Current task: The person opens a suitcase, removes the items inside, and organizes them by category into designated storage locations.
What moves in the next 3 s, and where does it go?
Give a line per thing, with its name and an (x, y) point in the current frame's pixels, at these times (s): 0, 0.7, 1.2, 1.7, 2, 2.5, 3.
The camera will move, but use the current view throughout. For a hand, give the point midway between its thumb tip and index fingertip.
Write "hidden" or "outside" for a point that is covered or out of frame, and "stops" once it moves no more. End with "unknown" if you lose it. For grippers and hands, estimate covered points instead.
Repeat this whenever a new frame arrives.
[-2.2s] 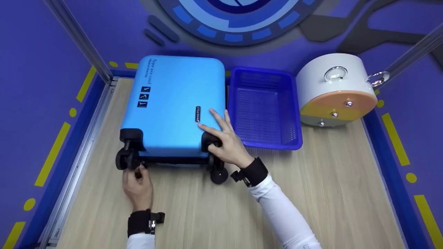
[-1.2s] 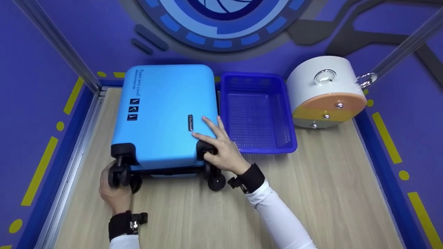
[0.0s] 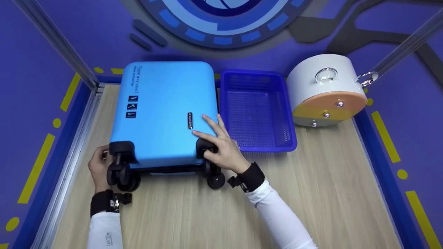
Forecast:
left hand: (117, 150) (97, 161) (148, 161) (213, 173) (220, 173) (217, 171) (208, 170)
right hand: (203, 144) (203, 143) (203, 143) (204, 143) (205, 142) (216, 139) (225, 151)

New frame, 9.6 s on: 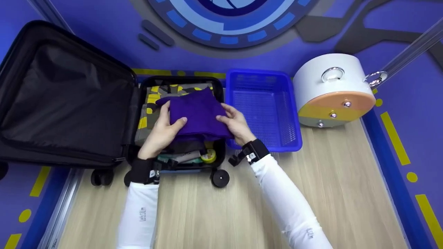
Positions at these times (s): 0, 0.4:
folded purple garment: (196, 115) (219, 101)
left hand: (181, 111) (206, 91)
right hand: (221, 113) (243, 101)

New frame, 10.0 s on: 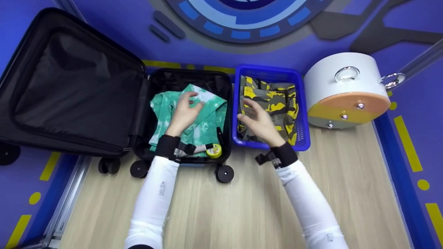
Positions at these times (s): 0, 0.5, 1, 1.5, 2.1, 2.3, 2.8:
green and white tie-dye shirt: (190, 122) (188, 118) (188, 117) (187, 117) (183, 104) (186, 99) (191, 83)
left hand: (203, 100) (170, 111) (167, 118) (171, 119) (164, 106) (166, 100) (172, 88)
right hand: (243, 110) (213, 110) (216, 112) (210, 114) (211, 109) (213, 106) (218, 97)

